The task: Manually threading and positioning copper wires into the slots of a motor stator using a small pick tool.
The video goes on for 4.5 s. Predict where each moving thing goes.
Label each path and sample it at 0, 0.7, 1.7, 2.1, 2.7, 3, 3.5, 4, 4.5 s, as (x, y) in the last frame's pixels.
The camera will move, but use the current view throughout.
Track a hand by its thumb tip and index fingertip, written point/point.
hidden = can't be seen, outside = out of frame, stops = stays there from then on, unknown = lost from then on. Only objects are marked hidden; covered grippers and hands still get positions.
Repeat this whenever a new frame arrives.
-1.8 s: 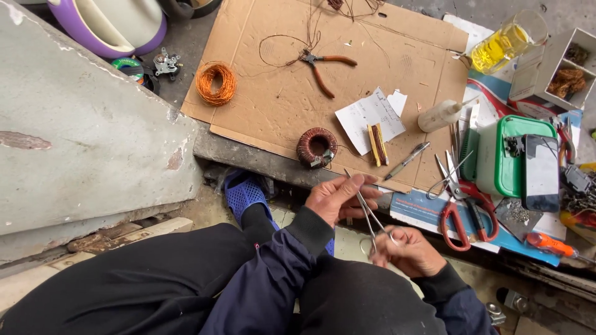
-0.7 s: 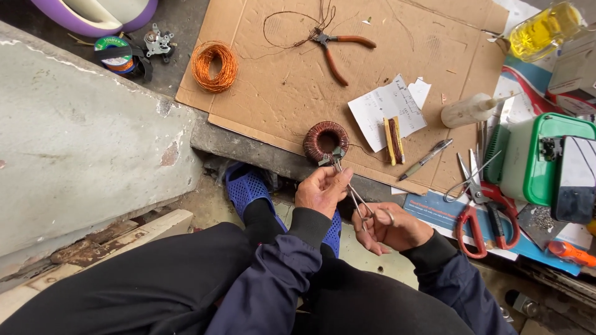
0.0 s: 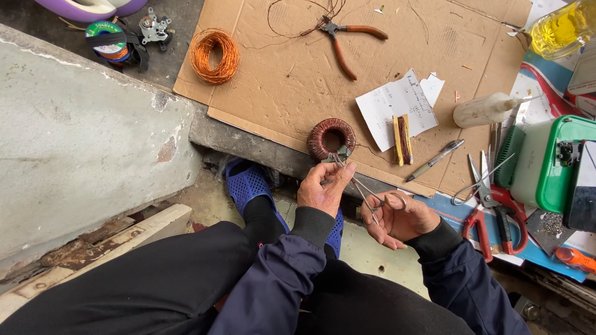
ring-handled steel forceps: (362, 190) (363, 186) (358, 193) (360, 188) (363, 185) (363, 185) (362, 186) (363, 188) (489, 221)
left hand: (355, 165)/(343, 175) (354, 165)/(343, 175) (351, 164)/(342, 174) (351, 163)/(341, 174) (350, 164)/(342, 174) (349, 163)/(342, 175) (349, 165)/(342, 178) (354, 168)/(345, 178) (320, 155)/(323, 162)
right hand: (392, 194)/(369, 219) (393, 188)/(373, 215) (381, 203)/(360, 221) (392, 192)/(364, 219) (391, 191)/(371, 215) (394, 186)/(373, 213) (387, 194)/(375, 216) (388, 199)/(369, 221) (475, 235)/(479, 224)

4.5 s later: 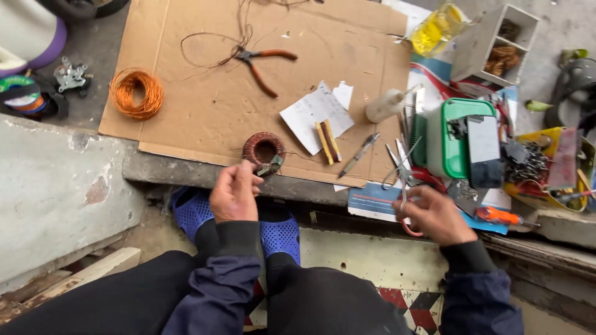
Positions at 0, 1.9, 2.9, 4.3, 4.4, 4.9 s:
ring-handled steel forceps: (404, 194) (374, 165) stops
steel tweezers: (404, 128) hidden (285, 213) stops
left hand: (246, 162)/(252, 168) (267, 188)/(263, 172) stops
right hand: (398, 208)/(402, 199) (452, 201)/(437, 200) (290, 205)/(273, 212) stops

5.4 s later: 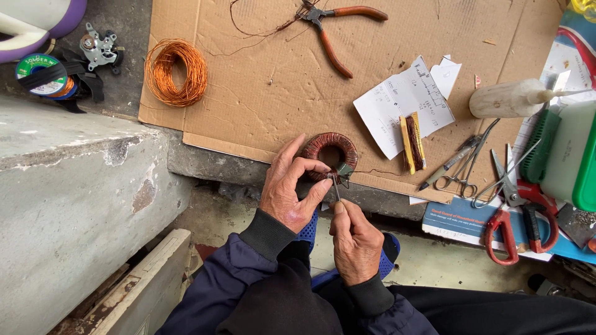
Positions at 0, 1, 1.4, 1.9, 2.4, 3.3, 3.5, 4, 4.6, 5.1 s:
steel tweezers: (339, 200) (343, 214) (342, 212) (345, 219) (345, 221) (341, 195) (357, 196) (500, 199) (517, 141) (517, 141)
left hand: (328, 186)/(323, 173) (326, 187)/(323, 171) (326, 186)/(323, 171) (326, 188)/(323, 172) (326, 187)/(322, 172) (326, 187)/(321, 172) (326, 184)/(322, 171) (329, 181)/(327, 172) (333, 180)/(331, 167) (340, 193)/(336, 177)
right hand: (340, 209)/(332, 204) (350, 204)/(329, 207) (350, 201)/(329, 206) (349, 200)/(331, 208) (349, 199)/(334, 206) (344, 207)/(333, 204) (354, 210)/(354, 195) (481, 208)/(486, 199) (444, 183)/(477, 173) (482, 181)/(481, 179)

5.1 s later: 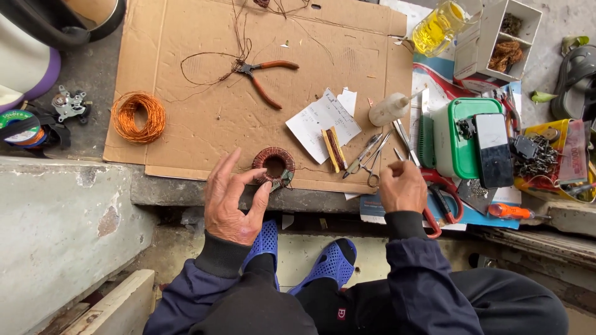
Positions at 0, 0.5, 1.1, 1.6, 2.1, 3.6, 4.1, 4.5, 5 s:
ring-handled steel forceps: (372, 160) (378, 182) (259, 239) (281, 222) (287, 218) (292, 209) stops
left hand: (270, 183)/(264, 171) (276, 218)/(276, 214) (253, 218)/(265, 215) (272, 199)/(283, 199) (281, 195)/(292, 194) (284, 194)/(290, 200) (282, 193)/(289, 197) (280, 191)/(289, 193) (279, 191)/(288, 191)
right hand: (385, 170)/(387, 171) (387, 160)/(395, 161) (291, 243)/(286, 237) (288, 255)/(296, 229) (293, 248)/(303, 224) (303, 237)/(314, 215) (306, 234)/(314, 210) (308, 237)/(316, 211) (313, 236)/(316, 215)

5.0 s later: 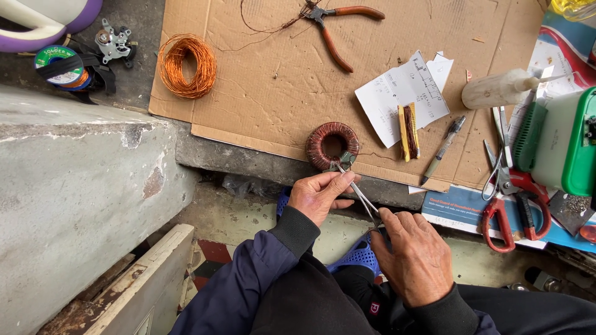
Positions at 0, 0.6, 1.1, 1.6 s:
ring-handled steel forceps: (360, 197) (357, 197) (354, 206) (471, 173)
left hand: (350, 178)/(357, 178) (346, 179)/(355, 177) (343, 185)/(353, 173) (328, 190)/(321, 166)
right hand: (377, 235)/(385, 211) (374, 238)/(379, 212) (368, 245)/(370, 222) (475, 213)/(496, 182)

